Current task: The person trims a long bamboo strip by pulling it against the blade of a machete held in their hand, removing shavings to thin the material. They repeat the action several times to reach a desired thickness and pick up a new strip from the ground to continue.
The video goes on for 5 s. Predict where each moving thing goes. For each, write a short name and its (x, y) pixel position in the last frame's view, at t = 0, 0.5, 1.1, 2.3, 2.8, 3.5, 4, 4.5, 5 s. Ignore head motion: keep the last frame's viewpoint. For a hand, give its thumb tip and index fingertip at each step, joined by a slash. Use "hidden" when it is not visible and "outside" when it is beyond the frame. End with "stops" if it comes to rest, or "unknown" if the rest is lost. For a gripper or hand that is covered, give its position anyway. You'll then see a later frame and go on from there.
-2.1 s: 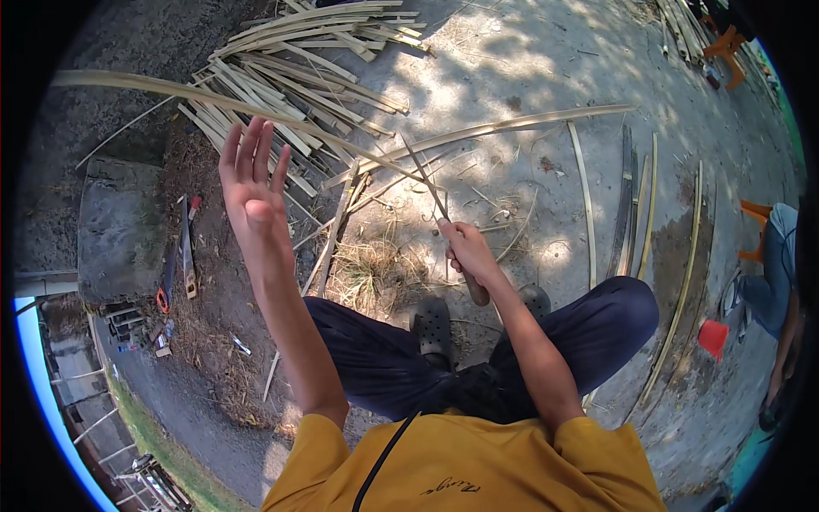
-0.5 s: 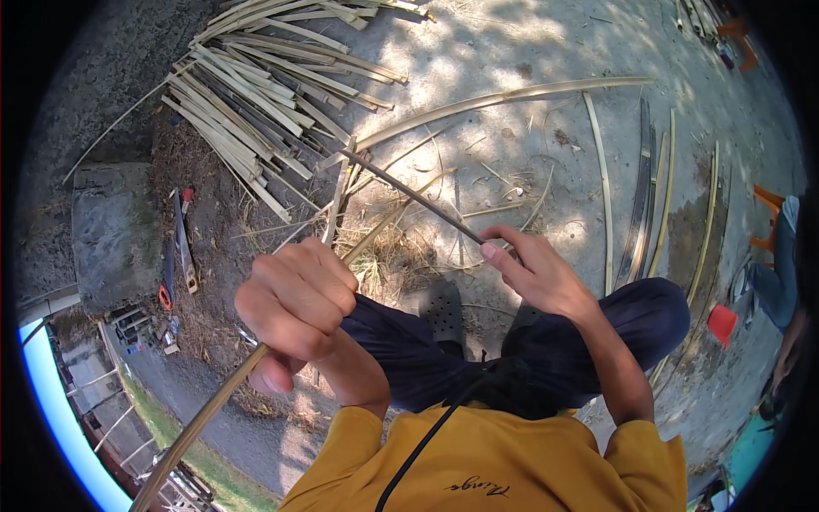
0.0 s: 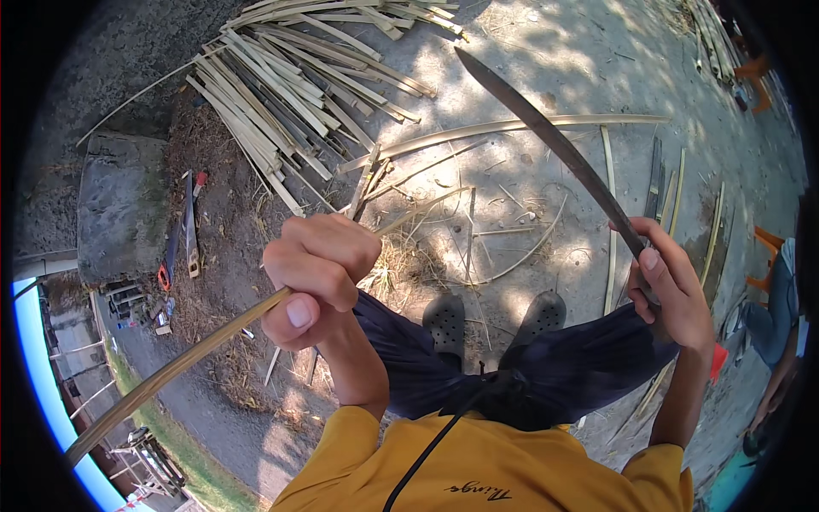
machete with wooden handle: (586, 174) (539, 192) (465, 225) (444, 212) (447, 209) (448, 214) (469, 212) (524, 199) (506, 210)
long thin bamboo strip: (335, 265) (327, 175) (312, 208) (311, 241) (294, 238) (286, 236) (294, 225) (307, 260) (350, 288)
left hand: (302, 310)/(341, 300) (341, 164)/(383, 203) (327, 205)/(364, 227) (249, 249)/(294, 269) (231, 238)/(279, 263) (220, 246)/(263, 267) (213, 244)/(258, 260) (236, 282)/(249, 267) (297, 319)/(309, 312)
right hand: (643, 243)/(615, 228) (578, 337)/(537, 294) (476, 251)/(459, 252) (457, 235)/(446, 239) (465, 230)/(457, 234) (463, 229)/(462, 236) (475, 226)/(474, 232) (522, 220)/(535, 215) (512, 240)/(524, 225)

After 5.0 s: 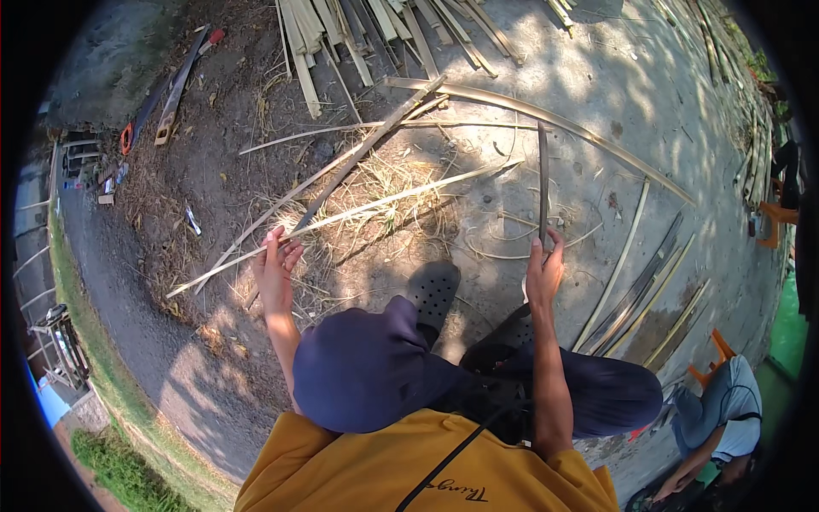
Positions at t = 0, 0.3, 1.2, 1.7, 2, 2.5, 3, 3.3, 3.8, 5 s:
machete with wooden handle: (543, 205) (528, 207) (546, 216) (458, 246) (457, 251) (454, 251) (470, 231) (476, 230) (475, 225) (495, 207)
long thin bamboo strip: (343, 215) (368, 218) (415, 232) (442, 238) (447, 240) (442, 247) (439, 251) (438, 251) (432, 246) (415, 263)
left hand: (267, 231)/(282, 227) (303, 247)/(313, 253) (389, 243)/(393, 253) (432, 252)/(433, 261) (437, 253)/(441, 265) (436, 248)/(434, 264) (432, 251)/(430, 267) (430, 255)/(427, 270) (422, 252)/(418, 267) (401, 271)/(398, 283)
right hand: (538, 236)/(552, 227) (530, 239)/(541, 230) (547, 259)/(561, 235) (469, 271)/(488, 239) (465, 270)/(482, 257) (461, 266)/(482, 255) (476, 249)/(496, 242) (484, 244)/(499, 239) (481, 240)/(497, 236) (495, 227)/(514, 218)

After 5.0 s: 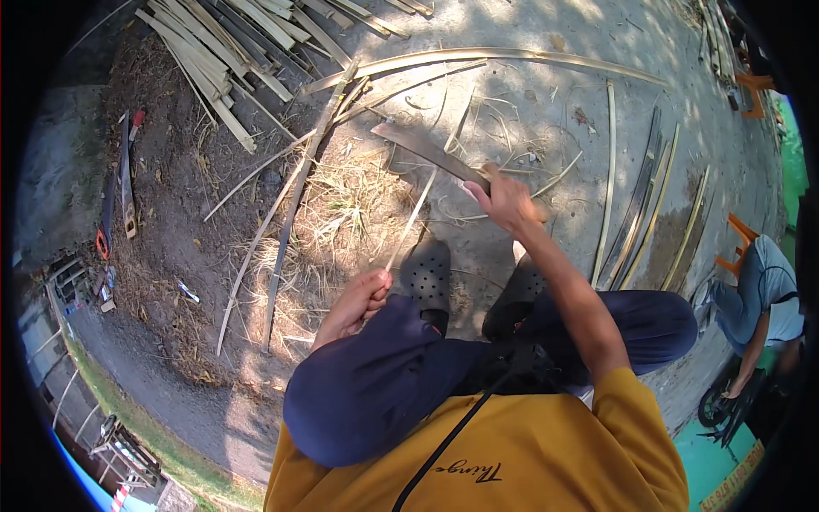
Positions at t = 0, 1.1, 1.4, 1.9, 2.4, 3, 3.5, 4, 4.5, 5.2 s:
machete with wooden handle: (456, 168) (419, 213) (468, 140) (527, 125) (451, 150) (428, 173) (398, 237) (395, 247) (402, 223) (390, 248)
long thin bamboo strip: (394, 255) (385, 266) (383, 280) (350, 278) (365, 265) (370, 241) (376, 237) (377, 234) (378, 237) (383, 232)
left hand: (384, 267)/(385, 280) (368, 296)/(369, 308) (364, 302)/(372, 317) (329, 315)/(341, 329) (351, 289)/(361, 289) (368, 265)/(367, 256) (371, 255)/(377, 257) (374, 255)/(377, 261) (371, 254)/(374, 259) (379, 256)/(384, 261)
right hand: (462, 188)/(480, 172) (437, 222)/(454, 204) (480, 159)/(498, 157) (527, 146)/(542, 148) (471, 184)/(479, 173) (446, 206)/(455, 191) (419, 253)/(429, 228) (413, 262)/(425, 240) (420, 241)/(430, 224) (411, 260)/(421, 241)

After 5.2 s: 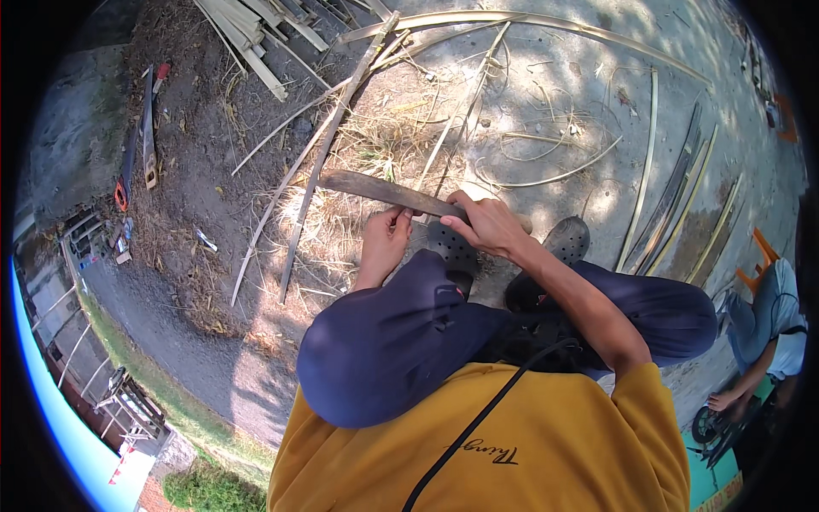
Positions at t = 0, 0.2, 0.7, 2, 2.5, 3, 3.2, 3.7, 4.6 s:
machete with wooden handle: (424, 202) (423, 199) (417, 200) (423, 198) (418, 201) (418, 193) (421, 189) (404, 184) (413, 182)
long thin bamboo strip: (417, 186) (418, 176) (412, 178) (409, 176) (402, 181) (399, 173) (402, 169) (396, 167) (404, 168)
left hand: (411, 210)/(415, 216) (405, 206)/(408, 210) (397, 203)/(399, 210) (391, 206)/(390, 212) (387, 205)/(386, 214) (379, 201)/(376, 209) (381, 200)/(377, 208) (379, 193)/(373, 202) (383, 194)/(378, 197)
right hand: (444, 216)/(456, 199) (441, 211)/(456, 193) (435, 213)/(447, 194) (440, 210)/(457, 195) (434, 216)/(450, 199) (436, 206)/(451, 185) (437, 203)/(454, 181) (427, 200)/(447, 178) (433, 201)/(453, 183)

